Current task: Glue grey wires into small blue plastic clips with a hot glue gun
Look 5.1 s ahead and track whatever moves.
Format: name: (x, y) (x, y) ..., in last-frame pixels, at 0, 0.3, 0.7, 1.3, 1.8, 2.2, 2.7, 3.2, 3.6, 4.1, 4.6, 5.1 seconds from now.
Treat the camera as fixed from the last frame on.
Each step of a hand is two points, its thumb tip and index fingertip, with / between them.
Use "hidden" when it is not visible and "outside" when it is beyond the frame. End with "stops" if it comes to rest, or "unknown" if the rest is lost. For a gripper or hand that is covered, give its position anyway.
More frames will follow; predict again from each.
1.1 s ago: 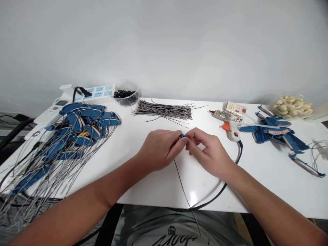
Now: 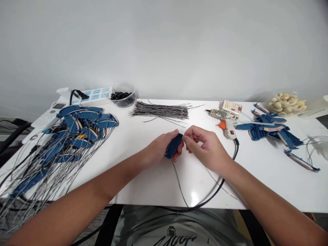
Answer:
blue plastic clip with attached wires: (174, 146) (174, 146) (173, 146) (173, 145) (174, 146) (174, 145) (175, 146) (176, 144) (176, 145) (177, 146) (179, 136) (179, 136)
left hand: (179, 130)/(180, 151) (180, 131)/(180, 152) (180, 131)/(179, 151) (179, 130)/(179, 151) (178, 130)/(179, 151) (177, 129)/(180, 151) (178, 131)/(180, 152) (178, 134)/(179, 151) (179, 133)/(181, 150) (180, 133)/(180, 152) (183, 139)/(174, 151) (182, 140)/(173, 149)

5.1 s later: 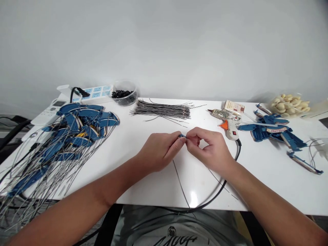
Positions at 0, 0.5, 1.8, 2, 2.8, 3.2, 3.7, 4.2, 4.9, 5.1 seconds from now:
blue plastic clip with attached wires: (181, 136) (177, 147) (177, 147) (177, 148) (178, 146) (177, 147) (178, 143) (174, 130) (180, 134) (181, 135)
thin grey wire: (214, 176) (215, 177) (215, 178) (215, 178) (216, 177) (215, 177) (214, 177) (210, 145) (217, 138) (218, 138)
left hand: (184, 139)/(174, 149) (183, 131)/(182, 153) (185, 129)/(181, 152) (185, 131)/(183, 153) (184, 132)/(183, 152) (184, 132)/(182, 152) (181, 129)/(184, 148) (171, 119)/(180, 127) (178, 127)/(187, 132) (181, 129)/(189, 134)
right hand: (190, 144)/(190, 146) (189, 140)/(192, 143) (190, 143)/(192, 147) (191, 143)/(194, 146) (190, 142)/(192, 144) (190, 143)/(191, 144) (190, 138)/(191, 136) (180, 148)/(181, 153) (188, 151)/(192, 157) (189, 151)/(192, 157)

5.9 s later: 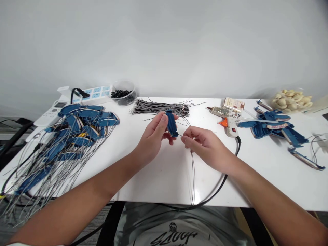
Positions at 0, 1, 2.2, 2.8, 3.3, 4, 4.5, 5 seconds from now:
blue plastic clip with attached wires: (172, 124) (173, 128) (176, 128) (177, 129) (176, 127) (176, 129) stops
thin grey wire: (205, 152) (208, 163) (214, 167) (215, 168) (214, 167) stops
left hand: (166, 115)/(177, 119) (171, 119)/(178, 125) (174, 120)/(177, 126) (175, 121)/(178, 127) (173, 118)/(176, 125) (174, 119)/(179, 123) (175, 121)/(182, 122) (176, 120)/(182, 122)
right hand: (182, 137)/(185, 145) (182, 137)/(184, 146) (185, 139)/(187, 140) (185, 143)/(187, 145) (185, 141)/(187, 142) (188, 144)/(187, 144) (189, 145)/(188, 144) (187, 142)/(186, 141)

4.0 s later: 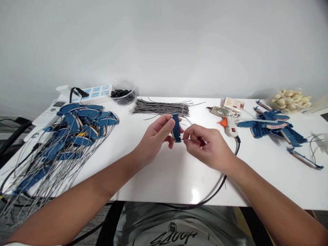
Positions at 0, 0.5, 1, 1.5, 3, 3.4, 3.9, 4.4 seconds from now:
thin grey wire: (214, 164) (214, 165) (214, 165) (213, 165) (214, 164) (204, 143) (201, 140) (203, 133)
left hand: (175, 119)/(179, 123) (175, 121)/(182, 121) (176, 120)/(182, 122) (175, 119)/(181, 121) (176, 121)/(181, 122) (175, 119)/(176, 120) (179, 124)/(174, 124) (179, 125)/(173, 122)
right hand: (188, 143)/(187, 143) (189, 145)/(188, 144) (187, 142)/(186, 141) (185, 141)/(185, 140) (185, 141)/(184, 141) (185, 138)/(185, 134) (182, 142)/(184, 139) (184, 138)/(186, 137)

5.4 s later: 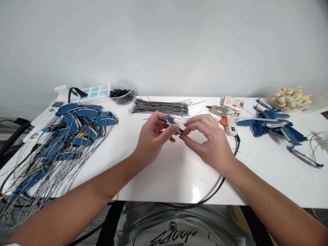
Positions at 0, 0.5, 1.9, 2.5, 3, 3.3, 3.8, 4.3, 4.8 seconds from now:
blue plastic clip with attached wires: (174, 124) (174, 123) (178, 128) (176, 136) (174, 143) (174, 143) (174, 141) (176, 141) (176, 139)
thin grey wire: (202, 128) (205, 130) (204, 137) (201, 138) (202, 141) (204, 142) (204, 141) (204, 138) (204, 137)
left hand: (179, 126)/(172, 123) (178, 128)/(172, 122) (179, 129)/(180, 125) (178, 126)/(182, 140) (180, 129)/(180, 146) (180, 129)/(180, 146) (175, 127)/(181, 144) (176, 129)/(181, 149) (176, 129)/(191, 142)
right hand: (183, 135)/(186, 137) (183, 134)/(187, 133) (188, 135)/(188, 129) (187, 133)/(190, 144) (185, 137)/(188, 149) (185, 136)/(189, 148) (187, 135)/(189, 147) (188, 132)/(190, 144) (192, 131)/(192, 142)

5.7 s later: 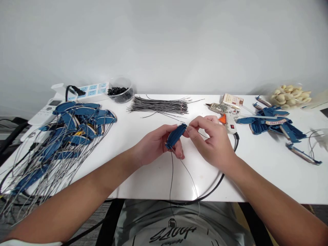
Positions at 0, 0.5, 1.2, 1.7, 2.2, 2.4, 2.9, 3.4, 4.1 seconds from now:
blue plastic clip with attached wires: (176, 135) (177, 134) (178, 135) (177, 135) (176, 135) (176, 136) (173, 128) (177, 122) (176, 124)
thin grey wire: (204, 135) (204, 136) (204, 136) (204, 135) (204, 135) (204, 135) (202, 130) (204, 128) (208, 129)
left hand: (175, 125)/(177, 149) (177, 124)/(185, 141) (180, 125)/(189, 135) (176, 124)/(188, 140) (176, 125)/(188, 141) (176, 126)/(187, 140) (176, 122)/(182, 131) (176, 124)/(177, 120) (177, 126)/(180, 120)
right hand: (190, 130)/(189, 136) (191, 129)/(191, 133) (191, 129)/(191, 134) (191, 129)/(189, 133) (190, 129)/(188, 133) (190, 129)/(189, 135) (188, 127)/(187, 131) (191, 124)/(192, 130) (187, 125)/(187, 130)

